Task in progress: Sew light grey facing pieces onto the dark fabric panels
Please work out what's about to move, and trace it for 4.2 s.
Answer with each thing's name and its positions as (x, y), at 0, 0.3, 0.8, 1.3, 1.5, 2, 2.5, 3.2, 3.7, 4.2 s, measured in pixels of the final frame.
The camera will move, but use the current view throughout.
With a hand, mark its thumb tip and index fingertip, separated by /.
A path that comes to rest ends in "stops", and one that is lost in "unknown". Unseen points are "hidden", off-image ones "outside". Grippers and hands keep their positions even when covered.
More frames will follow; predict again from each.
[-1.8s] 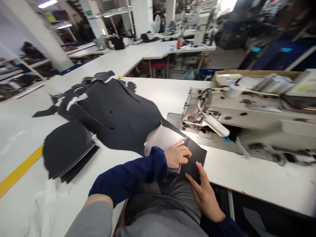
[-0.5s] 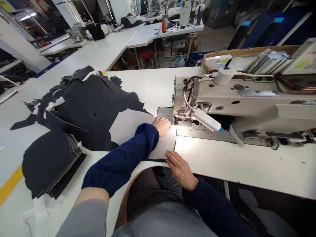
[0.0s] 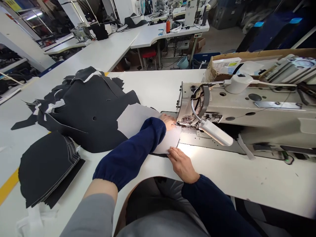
dark fabric panel: (104, 118) (104, 117) (108, 117) (110, 116) (110, 115) (110, 113) (108, 113) (106, 112) (102, 114) (117, 136)
light grey facing piece: (141, 121) (143, 121) (150, 128) (151, 126) (152, 124) (152, 121) (152, 116) (151, 114) (150, 115) (176, 175)
left hand: (175, 126)/(174, 124) (175, 124)/(174, 124) (168, 155)/(173, 144) (167, 146)/(174, 143) (172, 143)/(176, 139) (170, 138)/(173, 139) unknown
right hand: (171, 156)/(167, 155) (172, 155)/(167, 153) (172, 159)/(168, 157) (165, 161)/(166, 151) (156, 159)/(160, 149) (160, 150)/(160, 144) (165, 141)/(162, 134) (180, 157)/(179, 150) (181, 156)/(179, 149) (205, 213)/(194, 202)

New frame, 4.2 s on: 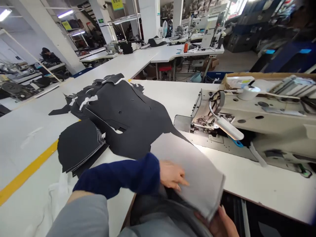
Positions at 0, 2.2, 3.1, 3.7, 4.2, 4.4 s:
dark fabric panel: hidden (139, 121) (140, 126) (132, 116) (132, 116) (133, 114)
light grey facing piece: (78, 142) (78, 142) (131, 140) (165, 139) (164, 139) (163, 132)
left hand: (180, 174)/(187, 172) (169, 163)/(168, 156) unknown
right hand: (217, 205)/(206, 199) (176, 169)/(173, 157) (177, 169)/(168, 161) (184, 180)/(177, 174) (186, 179)/(177, 172) (184, 169)/(177, 165)

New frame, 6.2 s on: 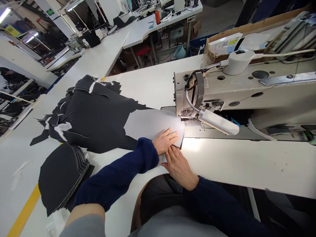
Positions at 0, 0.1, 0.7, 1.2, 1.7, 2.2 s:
light grey facing piece: (153, 127) (153, 126) (152, 120) (151, 114) stops
left hand: (170, 144)/(178, 138) (171, 141)/(179, 136) (177, 132)/(180, 128) (177, 124)/(179, 120) (177, 123)/(179, 119) (177, 119)/(178, 120)
right hand: (162, 162)/(165, 149) (161, 159)/(166, 146) (167, 147)/(165, 140) (167, 138)/(166, 131) (185, 161)/(183, 151) (185, 161)/(183, 152)

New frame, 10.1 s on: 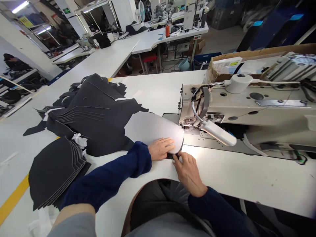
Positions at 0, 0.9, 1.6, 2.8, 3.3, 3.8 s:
dark fabric panel: (111, 126) (113, 126) (113, 124) (114, 121) (105, 127) (138, 150)
light grey facing piece: (153, 132) (154, 130) (154, 123) (154, 117) (150, 125) (177, 201)
left hand: (167, 153)/(175, 148) (172, 146)/(177, 145) (177, 137)/(177, 137) (169, 129)/(174, 124) (161, 143)/(168, 139) (123, 159)/(119, 146)
right hand: (177, 161)/(174, 155) (163, 160)/(165, 150) (167, 147)/(168, 141) (185, 157)/(182, 149) (198, 181)/(189, 171) (219, 233)/(209, 211)

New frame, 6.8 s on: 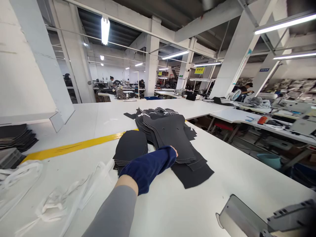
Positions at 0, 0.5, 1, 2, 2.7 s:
dark fabric panel: (172, 136) (173, 137) (178, 171) (192, 181) (187, 165)
light grey facing piece: (131, 145) (131, 145) (131, 145) (133, 146) (209, 214)
left hand: (174, 159)/(174, 159) (179, 159)/(176, 153) outside/(188, 230) (127, 161)/(131, 154) outside

